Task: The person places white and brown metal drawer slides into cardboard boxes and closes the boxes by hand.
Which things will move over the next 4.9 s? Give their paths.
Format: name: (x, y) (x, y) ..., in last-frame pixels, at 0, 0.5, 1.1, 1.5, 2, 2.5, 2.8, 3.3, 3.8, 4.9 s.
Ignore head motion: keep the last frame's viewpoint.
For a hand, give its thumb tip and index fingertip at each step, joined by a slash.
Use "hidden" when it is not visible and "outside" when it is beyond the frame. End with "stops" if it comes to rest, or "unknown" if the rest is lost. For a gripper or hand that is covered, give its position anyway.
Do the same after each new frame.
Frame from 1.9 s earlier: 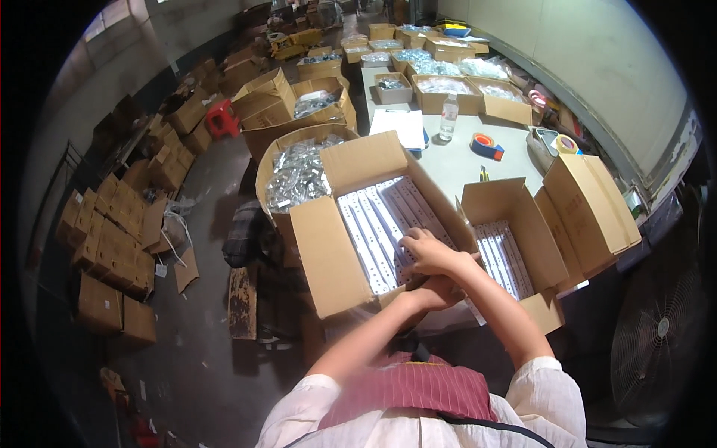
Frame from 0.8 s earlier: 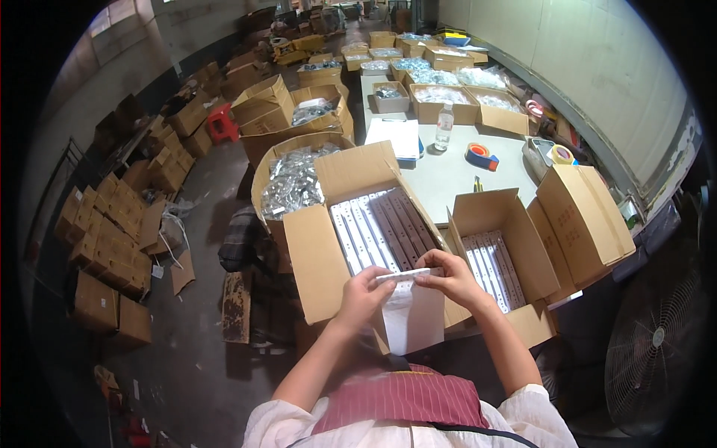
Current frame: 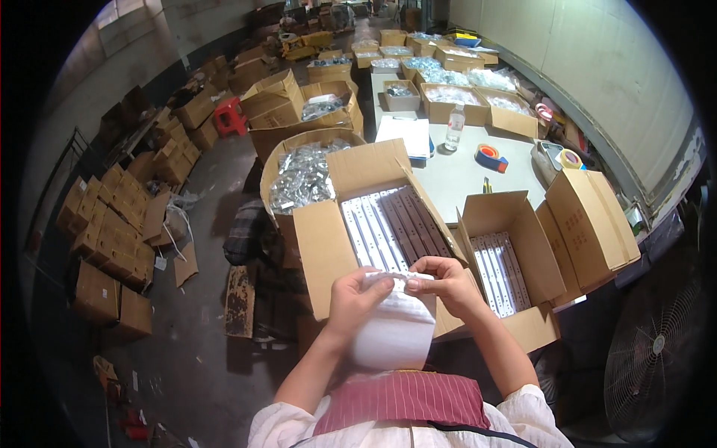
white sticker sheet: (395, 321) (395, 318) (402, 313) (402, 319) (444, 330) (460, 322) (448, 331) (450, 331) (461, 323) (450, 318)
left hand: (392, 283)/(392, 280) (392, 275)/(392, 272) (400, 274)/(396, 273) (401, 282)/(398, 281) (450, 295)/(447, 291) (449, 288)/(444, 289) (436, 299)/(430, 294) (436, 298)/(431, 295) (443, 290)/(436, 284) (438, 285)/(436, 281)
right hand: (411, 285)/(410, 277) (437, 265)/(433, 245) (425, 269)/(422, 259) (438, 275)/(435, 265) (474, 291)/(475, 283) (499, 249)/(501, 245) (465, 275)/(466, 272) (460, 262)/(461, 258) (470, 264)/(467, 259) (478, 248)/(480, 244)

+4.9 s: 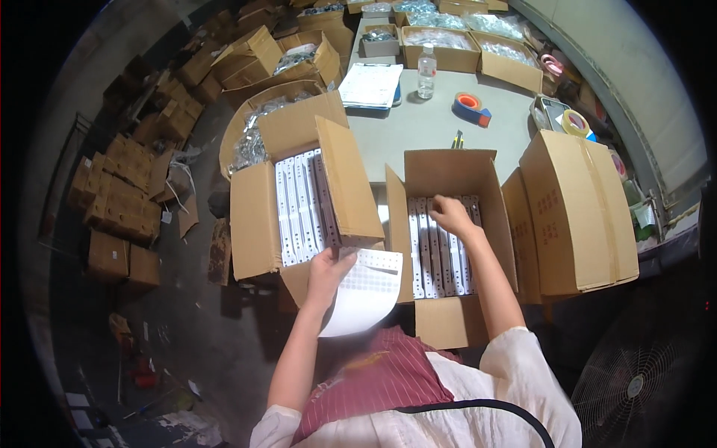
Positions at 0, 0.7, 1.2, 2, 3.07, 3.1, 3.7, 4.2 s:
white sticker sheet: (364, 293) (361, 303) (367, 299) (377, 313) (361, 299) (363, 298) (367, 296) (358, 305)
left hand: (353, 256)/(355, 251) (354, 259)/(354, 254) (348, 258)/(353, 256) (370, 260)/(381, 268) (342, 249)/(349, 252) (343, 249)/(349, 252) (350, 245)/(357, 249) (346, 259)/(355, 251)
right hand: (431, 214)/(435, 209) (446, 226)/(447, 216) (441, 216)/(444, 210) (393, 268)/(385, 259) (465, 221)/(465, 216) (465, 223)/(465, 217) (463, 218)/(467, 212) (358, 252)/(356, 247)

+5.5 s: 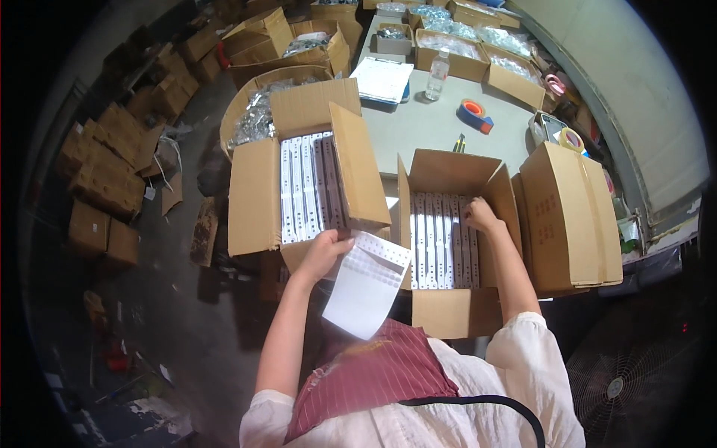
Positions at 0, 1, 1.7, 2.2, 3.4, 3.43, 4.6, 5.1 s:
white sticker sheet: (366, 286) (366, 284) (363, 285) (371, 282) (365, 285) (365, 284) (298, 231) (293, 226)
left hand: (353, 241)/(358, 239) (347, 242)/(351, 238) (349, 242)/(353, 239) (356, 238)/(360, 237) (350, 242)/(354, 239) (349, 242)/(353, 239) (283, 208)/(295, 208) (277, 208)/(288, 206)
right hand: (466, 218)/(465, 218) (446, 195)/(456, 201) (409, 251)/(409, 242) (474, 219)/(473, 217) (455, 227)/(464, 217) (452, 236)/(463, 223) (452, 271)/(472, 251) (457, 277)/(473, 246)

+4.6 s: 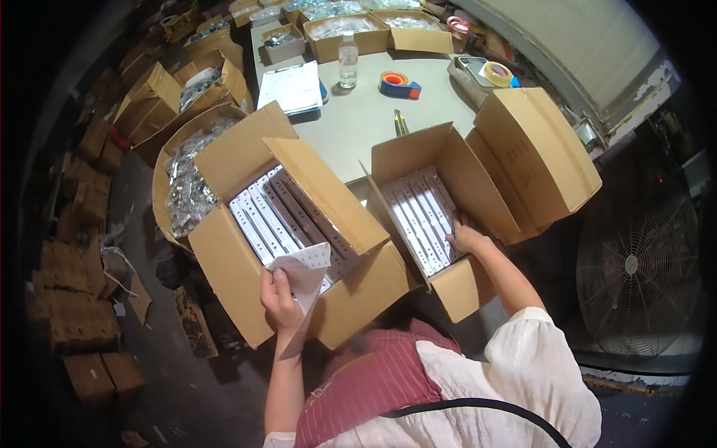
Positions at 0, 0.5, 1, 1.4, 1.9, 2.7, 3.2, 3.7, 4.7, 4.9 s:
white sticker sheet: (305, 286) (296, 283) (299, 276) (310, 304) (259, 321) (277, 316) (282, 320) (282, 319) stops
bundle of white drawer slides: (441, 213) (440, 210) (444, 203) (366, 217) (306, 199) (311, 214) stops
bundle of white drawer slides: (418, 222) (418, 222) (418, 222) hidden hidden hidden (424, 217) (426, 208) (433, 206) (425, 205)
left hand: (278, 271)/(288, 264) (270, 274)/(279, 265) (270, 272)/(283, 264) (273, 277)/(284, 271) (246, 296)/(264, 279) (270, 276)/(285, 268) (273, 268)/(289, 265) (266, 267)/(287, 268) (270, 265)/(290, 262) (266, 271)/(280, 264)
right hand: (447, 239)/(455, 212) (454, 242)/(455, 207) (459, 235)/(459, 197) (412, 286)/(388, 218) (329, 235)/(329, 192) (356, 267)/(343, 250) (434, 250)/(447, 223) (440, 243)/(446, 216) (445, 242)/(452, 223) (438, 239)/(445, 220)

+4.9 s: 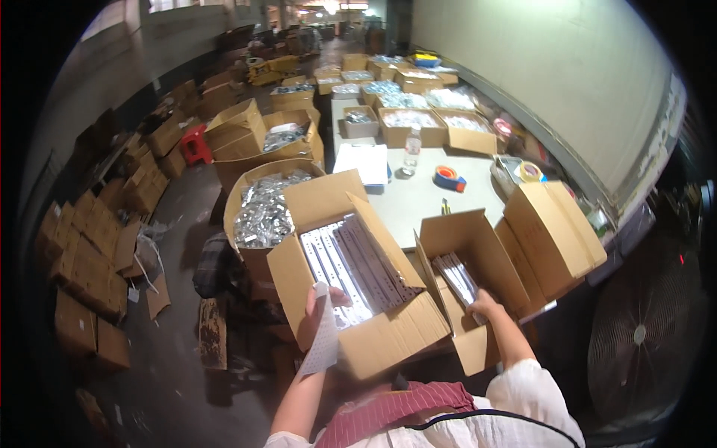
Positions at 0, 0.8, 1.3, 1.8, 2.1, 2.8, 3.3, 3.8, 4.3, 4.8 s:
white sticker sheet: (323, 334) (320, 327) (305, 340) (313, 332) (322, 332) (328, 334) stops
bundle of white drawer slides: (462, 282) (400, 254) (350, 264) stops
left hand: (324, 293)/(335, 293) (313, 288)/(333, 291) (298, 309)/(315, 304) (302, 303)/(327, 293) (312, 299)/(330, 291) (325, 292)/(339, 288) (327, 293)/(340, 290) (329, 290)/(342, 288) (333, 290)/(345, 294) (327, 295)/(338, 301)
right hand: (467, 314)/(476, 300) (412, 297)/(400, 274) (352, 296)/(376, 259) (349, 292)/(354, 265) (346, 287)/(346, 258) (366, 286)/(368, 273) (359, 292)/(365, 268) (364, 278)/(364, 262) (364, 286)/(351, 265) (357, 302)/(350, 276)

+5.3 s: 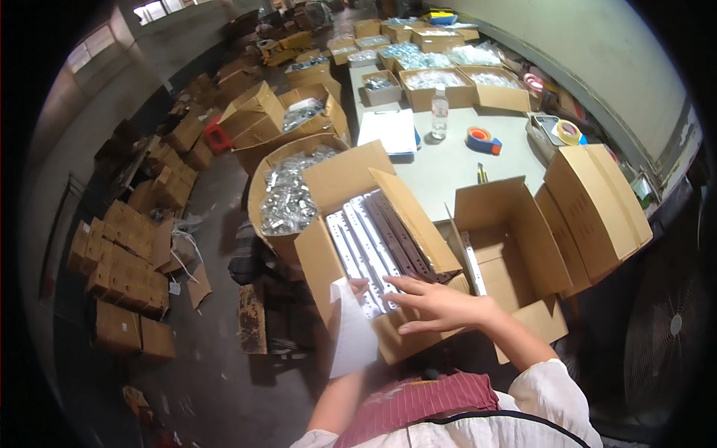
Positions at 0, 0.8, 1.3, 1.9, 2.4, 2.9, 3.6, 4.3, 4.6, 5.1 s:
white sticker sheet: (354, 332) (345, 338) (355, 332) (311, 357) (289, 375) (293, 377) (301, 370) (360, 344) (375, 358) (500, 220)
small bundle of white drawer slides: (473, 263) (482, 266) (497, 258) (358, 260) (334, 266) (344, 261) stops
left hand: (347, 291)/(364, 286) (350, 294)/(343, 288) (354, 288)/(366, 287) (299, 329)/(315, 322) (273, 347)/(284, 341) (278, 348)/(288, 341) (280, 337)/(290, 334) (339, 316)/(339, 314) (356, 317)/(355, 311) (325, 311)/(326, 305)
right hand: (406, 326)/(390, 299) (491, 293)/(505, 274) (510, 286)/(511, 280) (357, 286)/(376, 255) (333, 299)/(333, 259) (354, 294)/(360, 247) (388, 265)/(383, 230) (418, 294)/(413, 297) (403, 321)/(397, 314) (527, 235)/(528, 234)

